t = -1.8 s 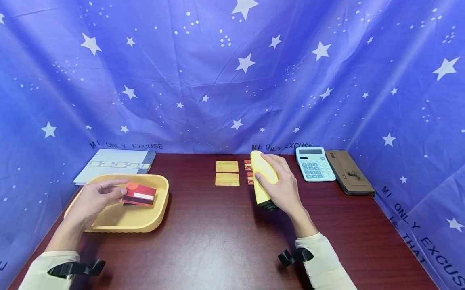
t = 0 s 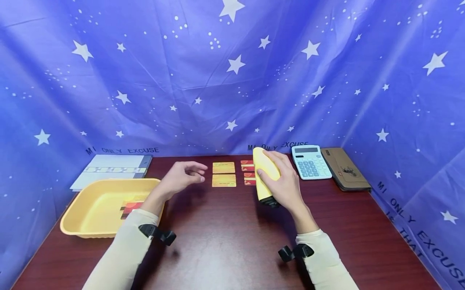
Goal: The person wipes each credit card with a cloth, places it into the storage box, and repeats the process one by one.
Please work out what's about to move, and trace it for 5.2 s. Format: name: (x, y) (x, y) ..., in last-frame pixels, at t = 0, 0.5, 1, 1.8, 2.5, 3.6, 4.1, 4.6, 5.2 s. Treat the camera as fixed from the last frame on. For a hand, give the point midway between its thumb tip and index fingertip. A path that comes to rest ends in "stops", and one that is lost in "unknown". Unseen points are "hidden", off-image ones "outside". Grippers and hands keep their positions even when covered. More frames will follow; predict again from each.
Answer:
yellow cleaning cloth: (264, 176) (265, 175) (265, 175) (264, 175) (264, 177) (252, 180) (251, 180) (247, 183) (239, 189)
yellow credit card: (224, 180) (224, 180) (225, 180) (224, 180) (225, 177) (227, 168) (227, 169) (226, 171) (221, 175)
left hand: (208, 176) (223, 179) (220, 180) (219, 182) (219, 177) (219, 167) (222, 167) (224, 169) (229, 171)
right hand: (264, 161) (265, 161) (265, 161) (264, 162) (263, 164) (251, 169) (249, 170) (245, 173) (236, 179)

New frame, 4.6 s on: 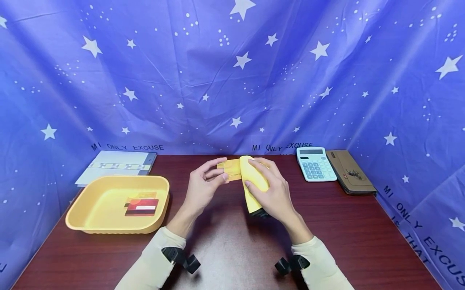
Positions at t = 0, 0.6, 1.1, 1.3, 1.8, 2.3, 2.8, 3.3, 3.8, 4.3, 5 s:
yellow cleaning cloth: (253, 183) (245, 189) (247, 186) (252, 183) (261, 178) (262, 179) (262, 178) (262, 178) (263, 179) (262, 179) (257, 180)
left hand: (230, 168) (234, 171) (233, 170) (232, 170) (229, 169) (221, 163) (220, 167) (219, 165) (219, 168) (218, 162) (223, 166)
right hand: (251, 173) (241, 179) (245, 175) (250, 172) (259, 167) (262, 166) (263, 166) (262, 166) (262, 166) (262, 166) (257, 169)

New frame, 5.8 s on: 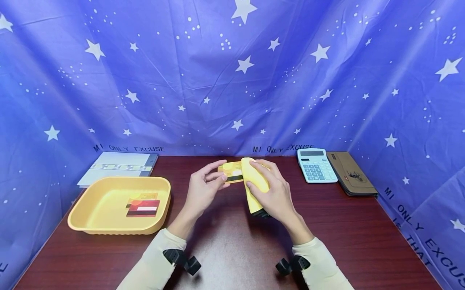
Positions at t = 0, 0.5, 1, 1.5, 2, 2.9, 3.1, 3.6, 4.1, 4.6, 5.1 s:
yellow cleaning cloth: (254, 184) (247, 190) (245, 191) (253, 185) (262, 180) (264, 180) (265, 180) (263, 181) (264, 181) (264, 181) (271, 177)
yellow credit card: (233, 172) (230, 175) (229, 177) (234, 176) (239, 175) (184, 166) (172, 170) (149, 186) (142, 197) (145, 204) (145, 204)
left hand: (229, 170) (233, 172) (234, 172) (233, 174) (232, 172) (170, 164) (157, 168) (137, 183) (132, 192) (133, 191) (199, 200)
right hand: (252, 174) (244, 180) (241, 181) (252, 173) (261, 168) (264, 167) (264, 167) (261, 168) (263, 168) (264, 168) (271, 164)

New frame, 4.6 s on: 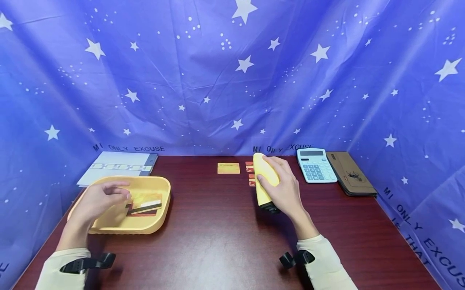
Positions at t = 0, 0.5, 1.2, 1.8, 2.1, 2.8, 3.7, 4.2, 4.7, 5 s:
yellow cleaning cloth: (264, 180) (271, 176) (284, 172) (293, 170) (293, 170) (292, 170) (284, 172) (271, 176) (258, 181) (254, 183)
red credit card: (252, 180) (252, 180) (252, 180) (252, 180) (261, 180) (259, 180) (232, 167) (227, 165) stops
left hand: (133, 190) (199, 199) (248, 187) (258, 181) (256, 181) (255, 181) (227, 172) (221, 169) (224, 170) (225, 170)
right hand: (264, 167) (271, 164) (285, 159) (295, 156) (296, 156) (296, 156) (286, 158) (271, 163) (257, 170) (253, 172)

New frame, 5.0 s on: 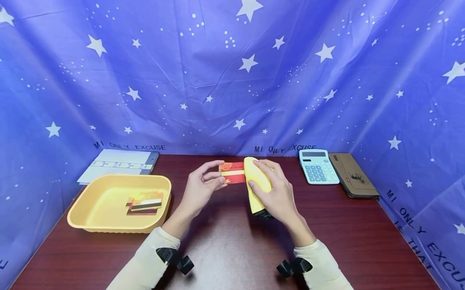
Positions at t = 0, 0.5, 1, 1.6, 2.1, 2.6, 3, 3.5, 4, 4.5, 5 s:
yellow cleaning cloth: (256, 184) (254, 185) (247, 191) (246, 192) (258, 184) (264, 181) stops
right hand: (255, 173) (252, 175) (243, 182) (242, 182) (256, 173) (263, 169) stops

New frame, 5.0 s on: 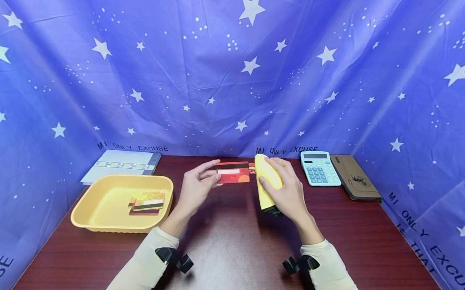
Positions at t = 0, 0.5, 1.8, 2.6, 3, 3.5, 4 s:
yellow cleaning cloth: (267, 182) (261, 184) (250, 192) (248, 192) (258, 186) (269, 180) (270, 181)
red credit card: (233, 172) (234, 172) (232, 178) (232, 181) (239, 182) (243, 180) (216, 175)
left hand: (222, 169) (224, 170) (233, 175) (235, 177) (235, 178) (231, 175) (204, 168)
right hand: (266, 170) (261, 173) (247, 181) (245, 181) (256, 174) (268, 168) (269, 168)

